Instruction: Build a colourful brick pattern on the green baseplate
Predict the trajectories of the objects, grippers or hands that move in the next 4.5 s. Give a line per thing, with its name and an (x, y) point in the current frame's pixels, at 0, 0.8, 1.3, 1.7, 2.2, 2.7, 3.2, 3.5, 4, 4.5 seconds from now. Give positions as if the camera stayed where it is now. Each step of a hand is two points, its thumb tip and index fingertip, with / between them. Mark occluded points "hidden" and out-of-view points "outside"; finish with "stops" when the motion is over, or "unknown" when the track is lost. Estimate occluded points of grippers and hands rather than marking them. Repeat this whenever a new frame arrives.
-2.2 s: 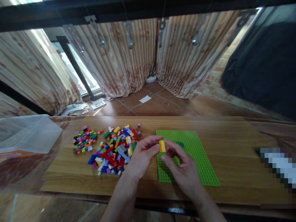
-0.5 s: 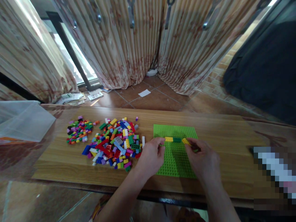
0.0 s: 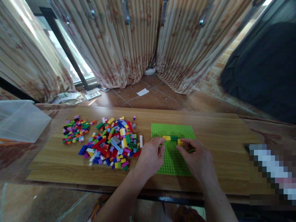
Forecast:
left hand: (162, 147)/(167, 145) (168, 150)/(172, 146) (170, 154)/(174, 148) (172, 158)/(177, 146) (173, 157)/(176, 148) (172, 156)/(177, 147) (162, 146)/(168, 139) (163, 147)/(170, 141) (99, 127)/(100, 123) (90, 129)/(90, 125)
right hand: (178, 144)/(181, 141) (174, 144)/(178, 140) (181, 142)/(180, 142) (179, 141)/(178, 143) (179, 142)/(177, 144) (183, 140)/(179, 143) (179, 142)/(178, 140) (173, 142)/(173, 141) (129, 153)/(129, 148) (113, 143)/(112, 138)

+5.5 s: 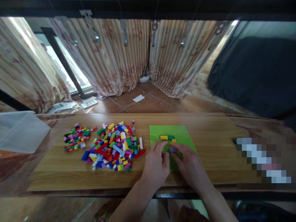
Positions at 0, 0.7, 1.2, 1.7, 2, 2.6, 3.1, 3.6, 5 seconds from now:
grey toy brick: (172, 150) (175, 148) (175, 148) (175, 148) (175, 148) (176, 148) (176, 148) (175, 148) (178, 149)
left hand: (166, 154)/(170, 144) (171, 151)/(171, 139) (171, 152)/(171, 138) (171, 152)/(171, 139) (171, 152)/(171, 138) (162, 144)/(163, 134) (161, 143)/(161, 133) (171, 152)/(172, 139) (171, 153)/(173, 141)
right hand: (174, 152)/(170, 146) (186, 149)/(181, 145) (185, 148)/(181, 145) (182, 148)/(180, 146) (182, 148)/(180, 146) (196, 140)/(192, 139) (185, 144)/(182, 142) (180, 147)/(178, 145) (178, 152)/(182, 156)

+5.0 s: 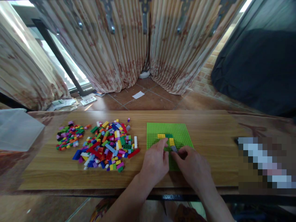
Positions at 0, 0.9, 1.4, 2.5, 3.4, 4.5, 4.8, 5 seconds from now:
left hand: (166, 153)/(169, 140) (165, 151)/(170, 140) (165, 153)/(171, 140) (151, 142)/(155, 132) (151, 145)/(152, 132) (154, 145)/(157, 136) stops
right hand: (174, 152)/(178, 156) (183, 147)/(179, 150) (185, 147)/(182, 142) (174, 146)/(174, 143) (175, 145)/(174, 143) (172, 146)/(173, 144) (172, 150)/(174, 143) (171, 150)/(174, 142)

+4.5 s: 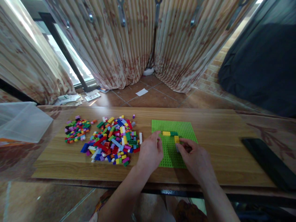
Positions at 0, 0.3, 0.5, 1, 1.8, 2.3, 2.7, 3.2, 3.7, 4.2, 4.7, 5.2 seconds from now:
grey toy brick: (178, 147) (178, 147) (178, 146) (175, 146) (171, 145) (170, 145) (171, 141) (197, 134) (197, 138) (197, 141) (188, 145) (185, 146)
long white toy brick: (141, 138) (141, 138) (141, 138) (141, 138) (141, 138) (141, 138) (141, 138) (154, 134) (169, 139) (171, 136) stops
left hand: (159, 142)/(162, 133) (160, 142)/(162, 134) (160, 143)/(163, 134) (161, 144)/(164, 135) (162, 146)/(166, 136) (144, 141)/(148, 130) (140, 142)/(144, 134) (156, 139)/(157, 130) (168, 138)/(170, 137) (168, 137)/(172, 139) (164, 136)/(169, 137) (163, 138)/(168, 137)
right hand: (177, 144)/(178, 141) (177, 147)/(179, 140) (176, 147)/(178, 140) (176, 148)/(176, 139) (174, 147)/(170, 139) (172, 146)/(170, 140) (172, 144)/(171, 138) (199, 136)/(197, 134) (188, 137)/(186, 138) (187, 136)/(184, 136) (181, 141)/(176, 138) (180, 142)/(174, 138)

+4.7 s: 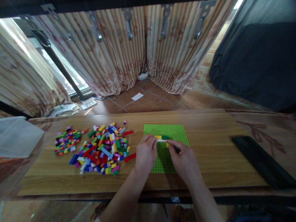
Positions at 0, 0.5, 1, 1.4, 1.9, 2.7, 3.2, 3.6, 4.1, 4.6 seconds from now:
grey toy brick: (177, 149) (175, 150) (173, 151) (172, 151) (171, 151) (180, 148) (178, 148) (181, 145) (184, 142) (178, 140)
left hand: (155, 141)/(159, 142) (153, 143)/(158, 142) (153, 148)/(157, 140) (154, 150)/(157, 140) (154, 150)/(157, 140) (154, 151)/(162, 138) (159, 150)/(164, 140) (158, 151)/(164, 140) (152, 148)/(153, 132) (151, 148)/(153, 134)
right hand: (170, 145)/(166, 142) (170, 146)/(164, 142) (169, 147)/(164, 141) (169, 148)/(164, 141) (169, 150)/(165, 142) (172, 144)/(170, 139) (171, 143)/(169, 139) (176, 139)/(173, 137) (177, 140)/(178, 133) (174, 139)/(174, 133)

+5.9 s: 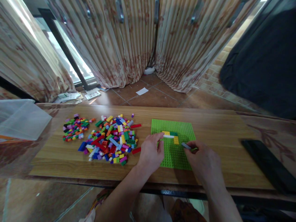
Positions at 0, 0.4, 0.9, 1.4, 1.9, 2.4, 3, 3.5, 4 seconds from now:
grey toy brick: (186, 146) (181, 148) (181, 147) (181, 148) (177, 147) stops
left hand: (161, 142)/(165, 135) (162, 142)/(166, 136) (163, 144)/(168, 139) (157, 139)/(161, 132) (160, 141)/(165, 135) (170, 151)/(179, 149) (172, 152)/(178, 150) stops
right hand: (186, 147)/(186, 147) (178, 148)/(181, 146) (182, 149)/(181, 147) (182, 151)/(181, 147) (177, 150)/(178, 147) (177, 149)/(178, 147) stops

